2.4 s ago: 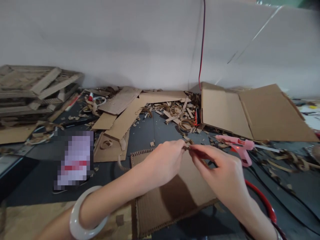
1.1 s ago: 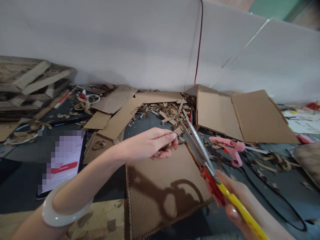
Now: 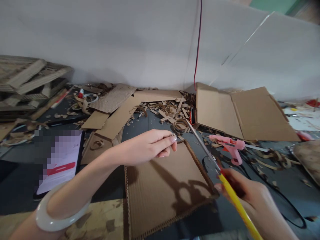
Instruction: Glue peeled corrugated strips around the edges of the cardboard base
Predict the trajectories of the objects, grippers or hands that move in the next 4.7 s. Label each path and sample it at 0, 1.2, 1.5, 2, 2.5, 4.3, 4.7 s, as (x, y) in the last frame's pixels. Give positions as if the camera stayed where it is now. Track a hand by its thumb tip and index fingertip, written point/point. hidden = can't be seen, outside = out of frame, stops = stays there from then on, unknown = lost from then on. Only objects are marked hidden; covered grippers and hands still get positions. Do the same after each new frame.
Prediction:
narrow corrugated strip: (175, 137) (159, 149) (157, 149) (158, 147) (157, 147) (135, 129) (133, 128)
red and yellow handled scissors: (216, 168) (225, 183) stops
pink hot glue gun: (230, 145) (230, 145) (230, 145) (230, 145) (230, 145) hidden (158, 167)
left hand: (177, 139)/(174, 153) (134, 154)/(134, 155) (131, 155)/(131, 157) (130, 155)/(127, 159) (130, 153)/(126, 152) (123, 153)/(128, 150) (124, 152)/(129, 149)
right hand: (216, 183)/(217, 181) (192, 144)/(188, 145) (187, 142)/(183, 144) (185, 140)/(182, 143) (186, 140)/(185, 145) unknown

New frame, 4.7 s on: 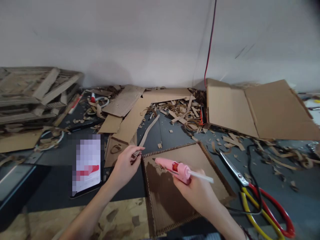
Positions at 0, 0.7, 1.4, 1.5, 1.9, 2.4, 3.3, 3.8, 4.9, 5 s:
pink hot glue gun: (176, 169) (162, 167) (164, 167) (165, 166) (169, 165) (175, 164) (180, 161) (187, 160) (194, 159) (195, 158)
right hand: (178, 174)/(177, 180) (167, 171)/(165, 177) (168, 171)/(166, 175) (169, 171)/(167, 175) (173, 169)/(170, 174) (178, 168)/(176, 175) (183, 168)/(182, 174) (189, 166)/(188, 171) (194, 164)/(192, 166) (195, 164)/(193, 165)

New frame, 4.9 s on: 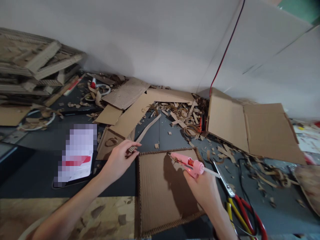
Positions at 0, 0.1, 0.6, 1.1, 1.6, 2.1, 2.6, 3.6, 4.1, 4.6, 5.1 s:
narrow corrugated strip: (146, 129) (147, 129) (147, 128) (146, 129) (146, 129) (146, 128) (146, 128) (147, 128) (150, 131) (178, 174) (163, 172)
pink hot glue gun: (190, 164) (191, 163) (199, 163) (201, 162) (203, 162) (208, 161) (210, 160) (234, 150) (226, 152) (231, 155) (231, 155)
left hand: (138, 151)/(141, 147) (138, 151)/(141, 148) (138, 151)/(141, 147) (138, 151)/(140, 148) (138, 151)/(141, 147) (138, 151)/(140, 147) (138, 151)/(140, 147) (139, 150)/(141, 148) (138, 149)/(138, 142) (149, 179)/(160, 179) (141, 168)/(148, 165)
right hand: (189, 170)/(186, 171) (189, 169)/(187, 170) (196, 169)/(195, 170) (197, 167)/(198, 172) (199, 167)/(200, 172) (203, 167)/(205, 175) (207, 166)/(211, 176) (223, 156)/(230, 167) (224, 161)/(228, 157) (196, 181)/(185, 171) (184, 178)/(175, 175)

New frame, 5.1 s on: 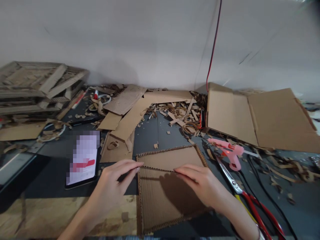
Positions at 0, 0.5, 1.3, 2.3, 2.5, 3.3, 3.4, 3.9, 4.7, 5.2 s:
narrow corrugated strip: (159, 169) (163, 152) (162, 152) (161, 152) (162, 151) (164, 152) (164, 152) (166, 152) stops
left hand: (137, 167)/(144, 164) (144, 153)/(147, 155) (140, 155)/(141, 159) (139, 156)/(139, 161) (140, 156)/(139, 160) (139, 156)/(138, 159) (139, 156)/(138, 159) (139, 155)/(138, 158) (142, 154)/(143, 155) (142, 154)/(143, 156)
right hand: (180, 175)/(172, 172) (186, 150)/(179, 151) (182, 149)/(179, 152) (180, 148)/(178, 152) (180, 149)/(178, 152) (190, 150)/(188, 153) (191, 151)/(188, 153) (198, 148)/(194, 152) (200, 148)/(195, 150) (201, 148)/(194, 149)

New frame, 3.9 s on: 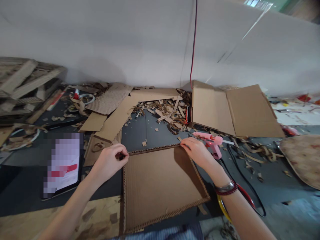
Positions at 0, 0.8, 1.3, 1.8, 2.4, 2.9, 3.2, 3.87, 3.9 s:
left hand: (127, 156)/(126, 159) (129, 154)/(131, 155) (129, 154)/(131, 156) (139, 166)/(142, 155) (149, 151)/(151, 152) (149, 151)/(150, 154) (149, 151)/(151, 154) (128, 154)/(133, 155) (129, 154)/(133, 155)
right hand: (184, 143)/(180, 147) (186, 142)/(181, 146) (186, 143)/(180, 144) (173, 159)/(168, 147) (164, 165)/(161, 150) (172, 147)/(167, 147) (171, 147)/(168, 148) (179, 145)/(176, 148) (179, 145)/(176, 149)

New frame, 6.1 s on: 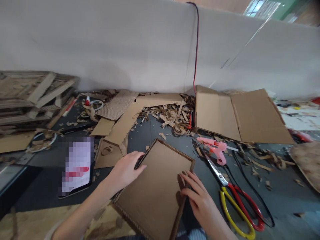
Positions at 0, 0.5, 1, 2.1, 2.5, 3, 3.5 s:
cardboard base with corrugated rim: (155, 190) (154, 185) (158, 168) stops
narrow corrugated strip: (146, 154) (141, 152) (134, 165) (134, 165) (134, 165) (134, 165) hidden
peeled corrugated cardboard sheet: (118, 105) (118, 105) (116, 105) (136, 103) (135, 122) (109, 117) (135, 146)
left hand: (144, 164)/(145, 155) (137, 161)/(138, 153) (117, 126)/(119, 119) (115, 129)/(121, 118) (116, 149)/(122, 140) (87, 148)/(85, 135) (142, 176)/(147, 164)
right hand: (193, 192)/(181, 194) (177, 215)/(173, 196) (198, 182)/(195, 175) (229, 180)/(227, 177) (223, 183)/(224, 179) (228, 198)/(228, 190) (234, 202)/(235, 200)

